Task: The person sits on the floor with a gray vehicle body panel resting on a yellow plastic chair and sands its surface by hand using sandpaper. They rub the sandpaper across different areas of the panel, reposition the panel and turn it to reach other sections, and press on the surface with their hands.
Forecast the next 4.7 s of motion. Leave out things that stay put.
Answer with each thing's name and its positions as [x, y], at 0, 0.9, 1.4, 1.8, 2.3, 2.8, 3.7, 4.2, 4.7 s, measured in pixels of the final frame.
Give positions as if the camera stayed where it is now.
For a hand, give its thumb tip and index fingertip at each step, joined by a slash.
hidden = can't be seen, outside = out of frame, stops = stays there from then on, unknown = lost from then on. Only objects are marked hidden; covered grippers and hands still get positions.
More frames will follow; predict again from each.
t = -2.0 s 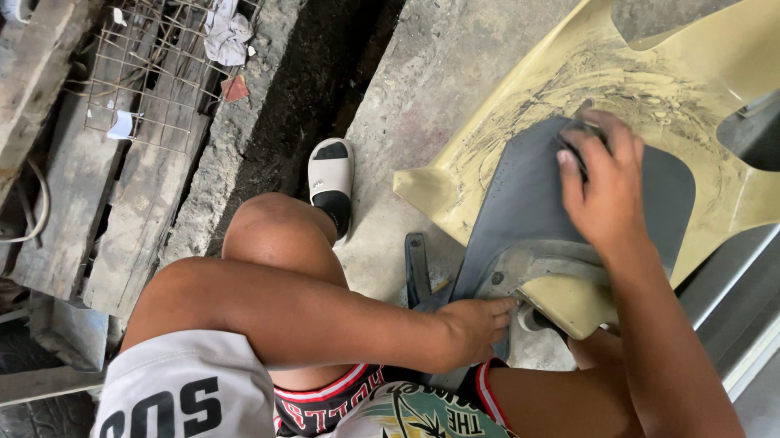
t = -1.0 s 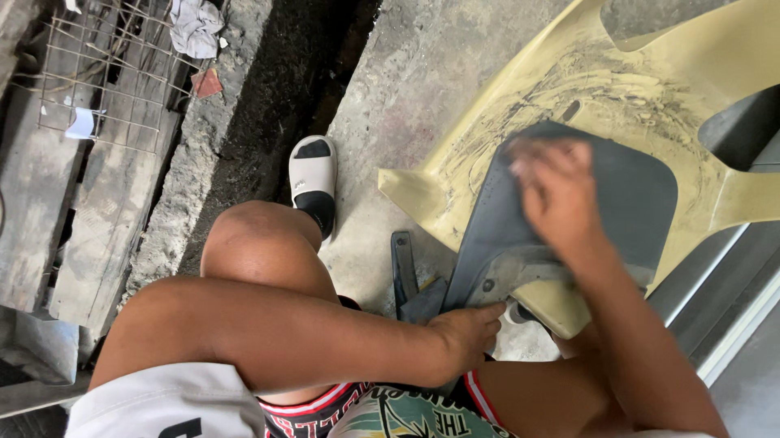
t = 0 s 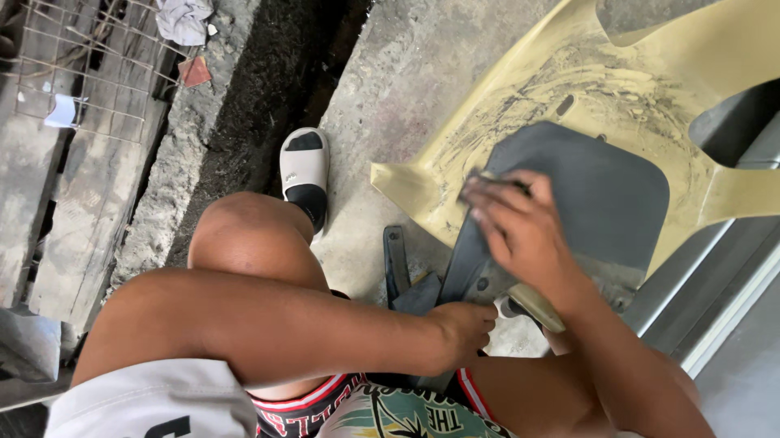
gray vehicle panel (mud flap): [567, 213] [523, 224] [542, 219] [524, 219] [526, 219] [530, 213] [519, 216] [527, 212] [495, 221]
folded sandpaper piece: [479, 186] [605, 208] [507, 219] [632, 192] [636, 177] [485, 218] [605, 177] [477, 224] [561, 178]
left hand: [434, 345]/[452, 349] [428, 352]/[446, 351] [423, 353]/[446, 352] [426, 354]/[450, 355] [437, 356]/[452, 355] [434, 363]/[451, 358] [444, 360]/[457, 360] [438, 363]/[452, 365] [434, 359]/[453, 363]
right hand: [485, 212]/[476, 195] [555, 246]/[581, 200] [460, 289]/[485, 218] [563, 210]/[616, 174] [577, 201]/[612, 163] [456, 287]/[458, 228] [562, 208]/[585, 170] [438, 305]/[451, 236] [511, 224]/[530, 180]

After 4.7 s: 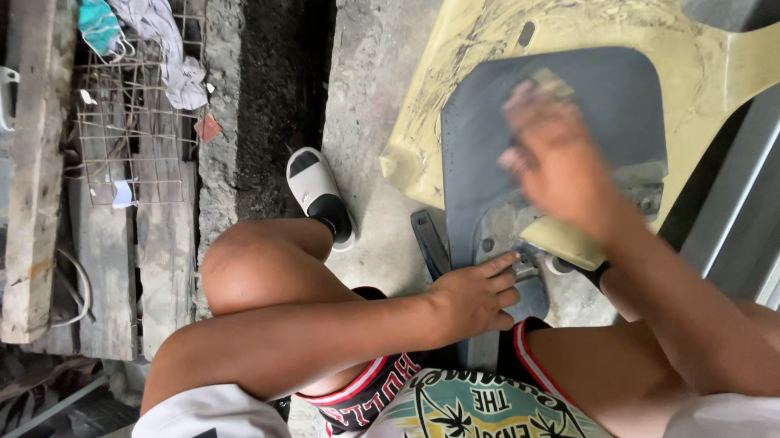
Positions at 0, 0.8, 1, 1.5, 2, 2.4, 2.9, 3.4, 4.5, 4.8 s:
gray vehicle panel (mud flap): [500, 164] [529, 151] [522, 154] [522, 149] [517, 146] [528, 150] [534, 148] [544, 149] [519, 149] [508, 175]
folded sandpaper piece: [545, 92] [481, 195] [576, 151] [557, 160] [543, 163] [488, 191] [482, 166] [496, 134] [587, 52] [512, 68]
right hand: [508, 159]/[513, 107] [472, 259]/[462, 213] [556, 193]/[552, 158] [540, 212]/[534, 179] [530, 211]/[515, 187] [487, 242]/[473, 215] [461, 237]/[456, 190] [463, 203]/[469, 151] [536, 87]/[570, 49] [490, 118]/[501, 76]

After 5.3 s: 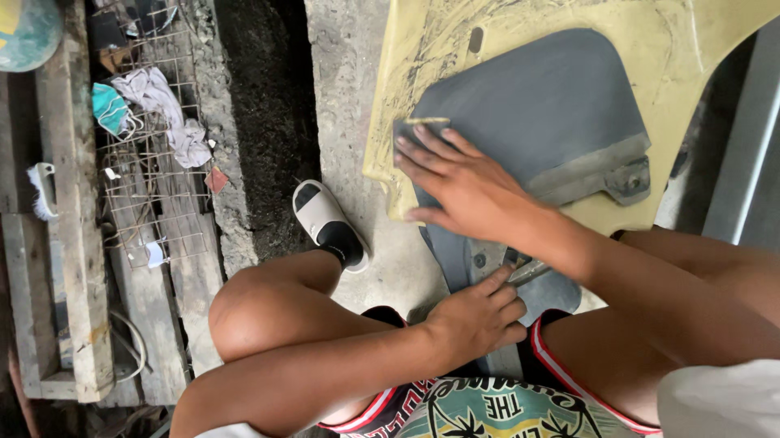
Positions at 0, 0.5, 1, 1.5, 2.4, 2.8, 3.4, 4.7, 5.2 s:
gray vehicle panel (mud flap): [518, 146] [511, 145] [505, 144] [494, 155] [558, 140] [559, 139] [516, 114] [503, 118] [521, 103]
folded sandpaper piece: [420, 135] [443, 175] [485, 175] [562, 110] [512, 150] [506, 146] [469, 93] [442, 44] [435, 70]
left hand: [490, 334]/[508, 326] [480, 332]/[505, 326] [470, 334]/[495, 323] [471, 334]/[494, 323] [505, 201]/[527, 149] [503, 189]/[520, 148] [496, 157]/[490, 97] [486, 82]/[442, 29] [475, 117]/[439, 60]
right hand: [416, 210]/[406, 154] [438, 259]/[427, 196] [465, 249]/[462, 193] [514, 176]/[524, 135] [477, 321]/[496, 249] [469, 303]/[493, 236] [480, 284]/[486, 218] [481, 280]/[485, 218] [487, 266]/[492, 199]

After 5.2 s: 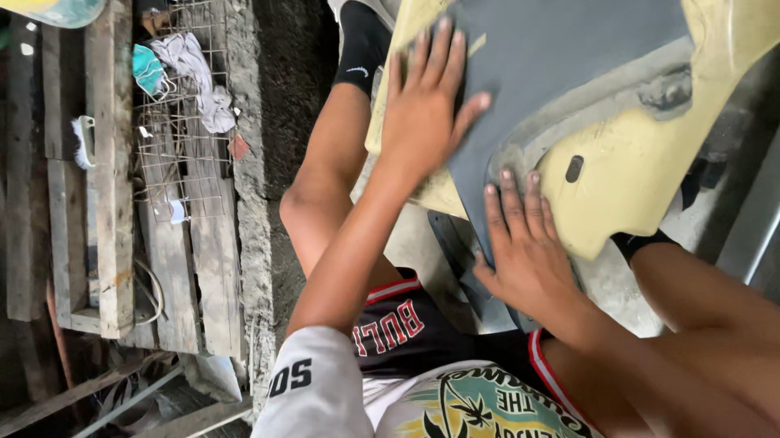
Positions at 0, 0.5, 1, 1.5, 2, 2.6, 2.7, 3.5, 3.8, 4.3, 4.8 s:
gray vehicle panel (mud flap): [536, 85] [533, 83] [551, 86] [520, 110] [545, 108] [547, 104] [545, 104] [551, 106] [539, 89] [543, 97] [540, 103]
folded sandpaper piece: [448, 44] [450, 146] outside [454, 149] outside [523, 50] [522, 45] outside [480, 138] outside [520, 6]
left hand: [486, 98]/[454, 33] [471, 208]/[460, 152] [562, 32]/outside [479, 218]/[466, 151] outside [515, 62]/[523, 4] [514, 64]/[533, 11] [565, 50]/outside [472, 192]/[497, 143] outside [546, 14]/[524, 7]
right hand: [483, 254]/[494, 185] [480, 255]/[492, 188] [484, 261]/[493, 188] [555, 203]/[553, 182] [529, 187]/[562, 136] stops

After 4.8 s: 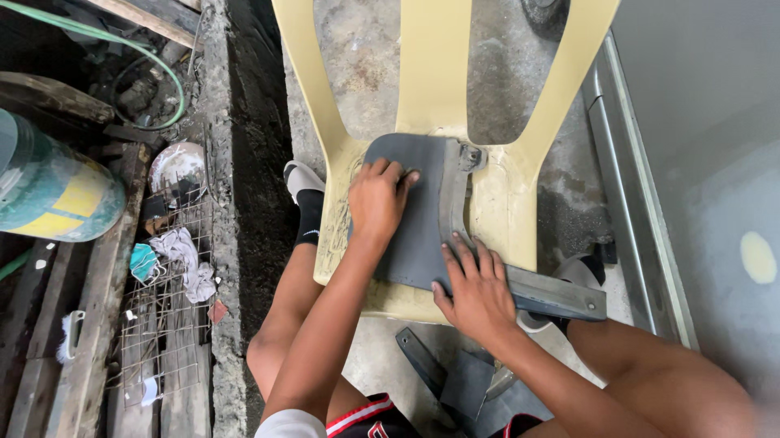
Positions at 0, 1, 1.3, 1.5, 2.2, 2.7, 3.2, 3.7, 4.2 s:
folded sandpaper piece: [396, 179] [405, 259] [422, 140] [424, 156] [415, 218] [408, 268] [405, 268] [402, 269] [389, 152]
left hand: [412, 180]/[399, 179] [411, 275]/[410, 241] [442, 166]/[438, 140] [443, 173]/[436, 146] [421, 165]/[410, 143] [412, 283]/[412, 249] [443, 159]/[440, 134] [408, 289]/[407, 254] [400, 160]/[392, 136]

